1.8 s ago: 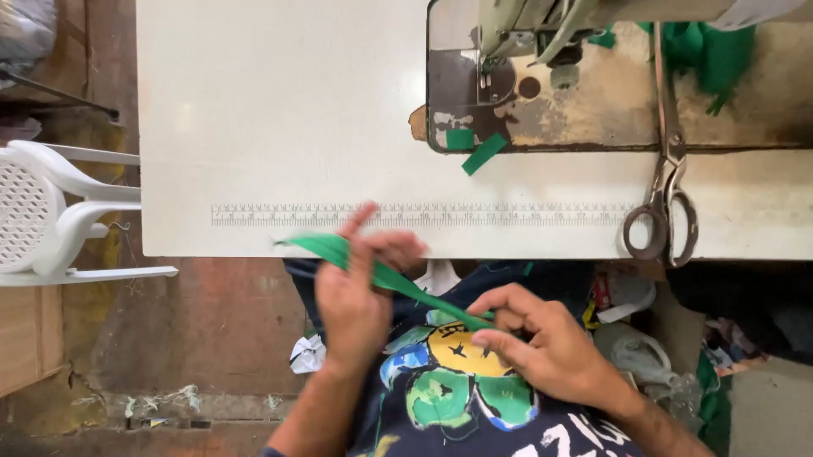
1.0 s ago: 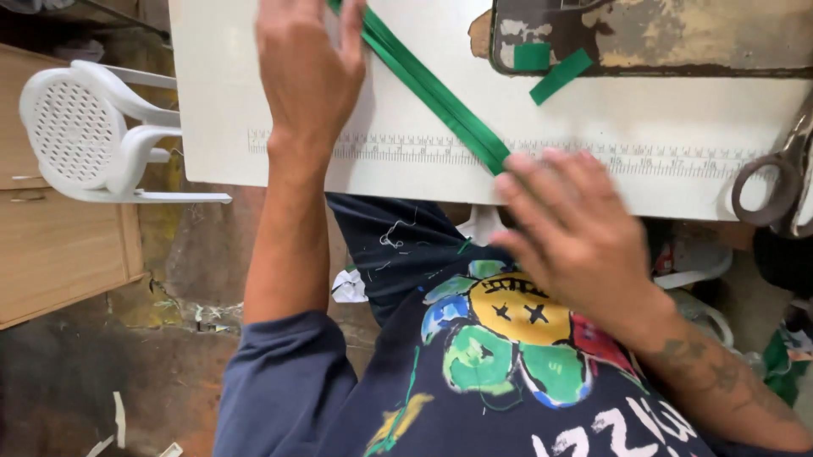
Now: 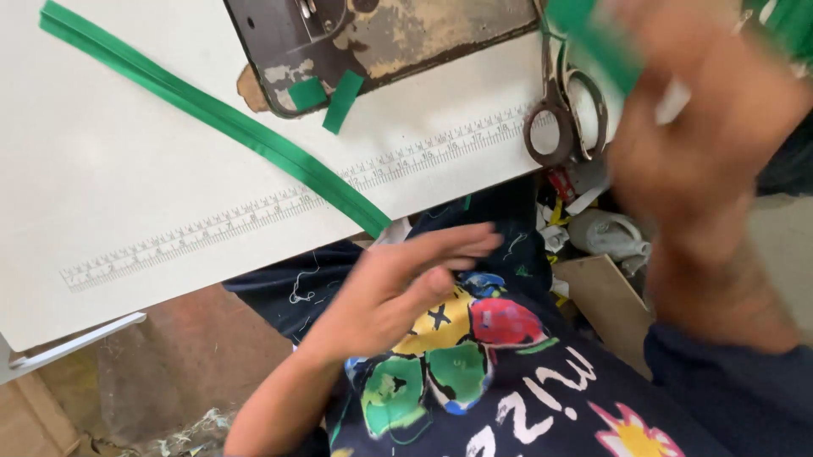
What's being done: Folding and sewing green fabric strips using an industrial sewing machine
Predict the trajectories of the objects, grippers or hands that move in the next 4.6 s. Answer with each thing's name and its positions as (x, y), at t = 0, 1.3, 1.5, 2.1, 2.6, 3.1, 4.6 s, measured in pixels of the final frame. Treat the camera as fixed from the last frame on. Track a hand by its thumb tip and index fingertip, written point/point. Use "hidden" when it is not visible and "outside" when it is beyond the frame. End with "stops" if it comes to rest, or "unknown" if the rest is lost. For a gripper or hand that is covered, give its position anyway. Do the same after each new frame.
long green fabric strip: hidden (396, 239) (397, 242) (393, 242) (365, 262) (374, 268) (309, 246)
left hand: (442, 265)/(481, 225) (392, 253)/(379, 232) (392, 254)/(377, 244) (393, 256)/(383, 240) (385, 277)/(350, 221) (346, 253)/(338, 268) (164, 166)/(171, 190)

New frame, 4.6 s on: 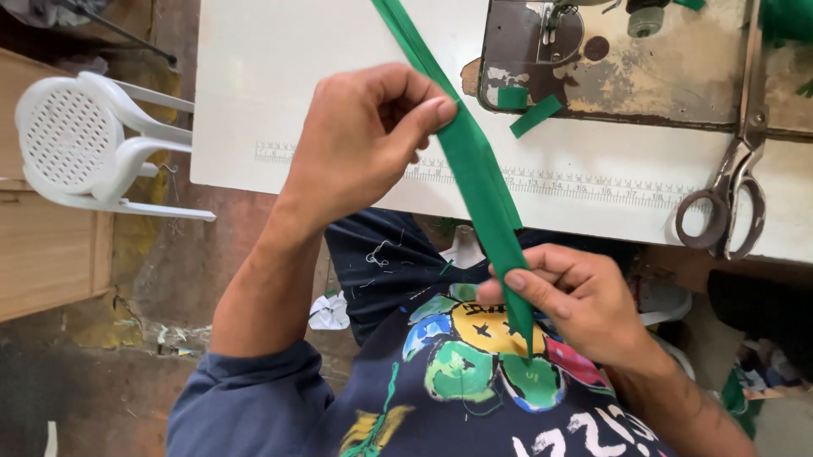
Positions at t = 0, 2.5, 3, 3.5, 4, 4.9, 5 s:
long green zipper: (434, 74) (434, 74) (434, 74) (434, 74) (481, 95) (519, 94) (519, 92)
long green fabric strip: (489, 209) (448, 167) (446, 153) (452, 159) (468, 158) (494, 166) (493, 164)
small square green scrap: (512, 98) (512, 98) (512, 98) (512, 98) (543, 133) hidden hidden
small rectangular green scrap: (536, 116) (536, 116) (536, 116) (536, 116) (573, 136) (606, 146) (606, 146)
right hand: (511, 279)/(494, 277) (479, 263)/(479, 258) (498, 254)/(494, 259) (534, 246)/(530, 245) (458, 195)/(462, 137) (492, 187)/(497, 130) (492, 186)/(497, 129)

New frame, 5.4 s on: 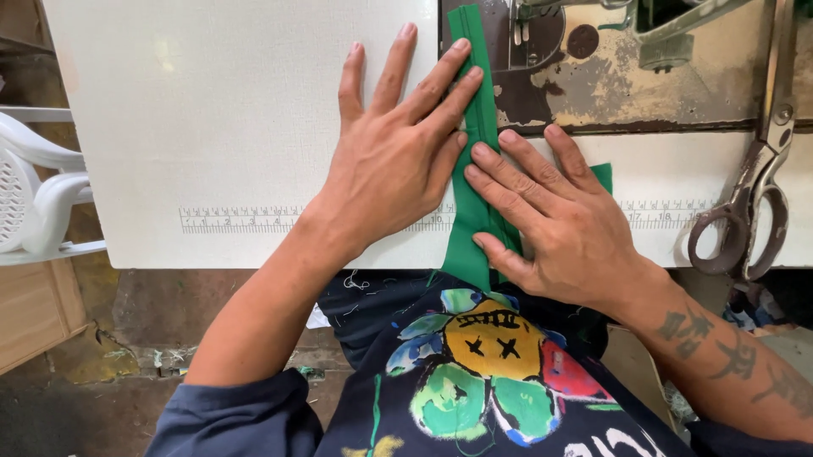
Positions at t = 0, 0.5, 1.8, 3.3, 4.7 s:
long green zipper: (485, 137) (489, 141) (513, 109) (509, 107) (530, 129)
long green fabric strip: (467, 209) (471, 213) (478, 178) (474, 172) (490, 173)
left hand: (464, 133)/(480, 70) (445, 138)/(479, 73) (474, 65)/outside (491, 117)/(487, 81) (515, 89)/(516, 43)
right hand: (473, 232)/(467, 168) (478, 234)/(469, 168) (486, 183)/(480, 106) (474, 176)/(498, 77) (502, 152)/(528, 48)

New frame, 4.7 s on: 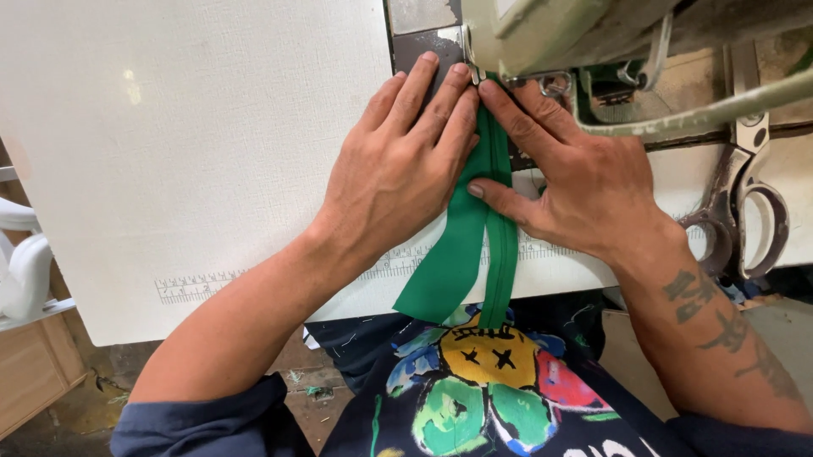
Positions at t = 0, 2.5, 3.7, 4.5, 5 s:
long green zipper: (499, 171) (519, 241) (538, 353) (538, 353) (534, 267)
long green fabric strip: (465, 216) (463, 225) (457, 230) (490, 220) (483, 211)
left hand: (479, 134)/(474, 90) (493, 171)/(499, 95) (446, 271)/(408, 239) (519, 371)/(489, 344) (477, 232)/(475, 186)

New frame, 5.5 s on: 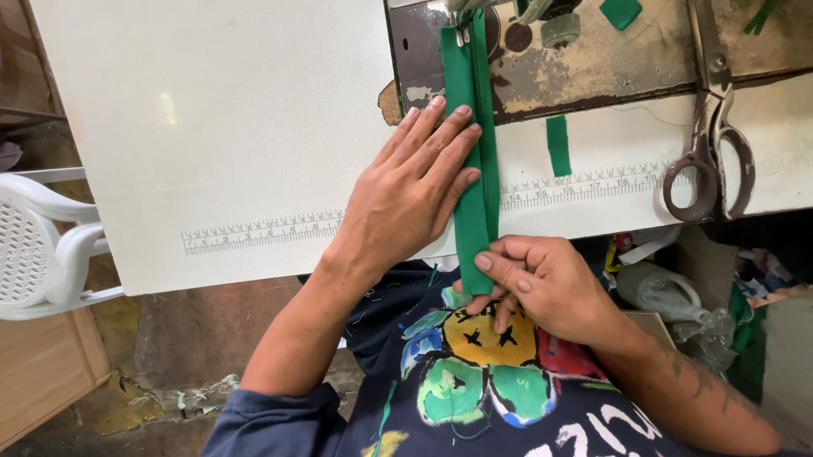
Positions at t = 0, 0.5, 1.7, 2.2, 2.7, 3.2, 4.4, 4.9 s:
long green zipper: (489, 133) (481, 133) (463, 114) (449, 49) (455, 78) (472, 138) (454, 85) (428, 12)
long green fabric strip: (469, 163) (469, 162) (465, 163) (459, 123) (463, 112) (463, 126) (459, 107) (449, 58)
left hand: (479, 174)/(477, 131) (477, 177)/(474, 134) (464, 134)/(454, 75) (454, 84)/(434, 3) (459, 159)/(469, 114) (461, 218)/(473, 190) unknown
right hand: (476, 260)/(468, 279) (470, 265)/(482, 285) (467, 199)/(460, 146) (467, 153)/(455, 100) (471, 246)/(470, 204) (488, 240)/(484, 209) (476, 254)/(474, 214) (469, 194)/(464, 146)

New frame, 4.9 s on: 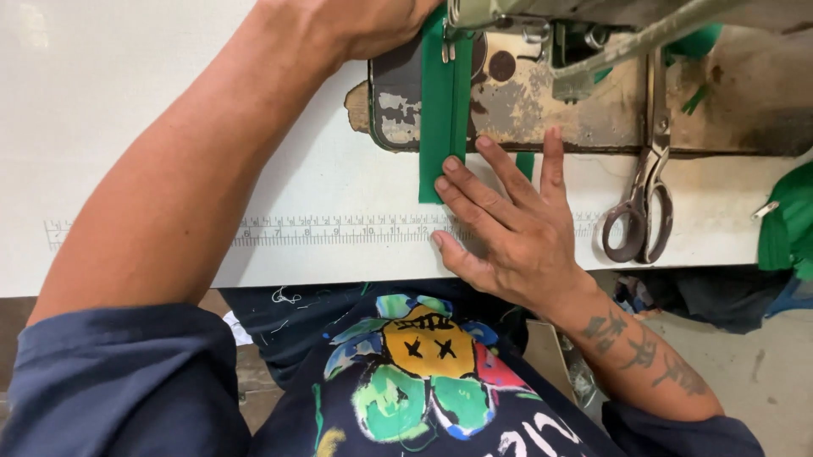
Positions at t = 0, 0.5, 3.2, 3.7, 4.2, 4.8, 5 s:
long green zipper: (462, 57) (467, 63) hidden (42, 85) (168, 253) (198, 246) (205, 240)
long green fabric strip: (436, 83) (438, 44) hidden (114, 117) (194, 269) (196, 275) (198, 267)
large metal scissors: (656, 146) (656, 146) (656, 146) (652, 160) (565, 312) (403, 279) (398, 268)
right hand: (433, 228)/(437, 180) (441, 180)/(446, 133) unknown

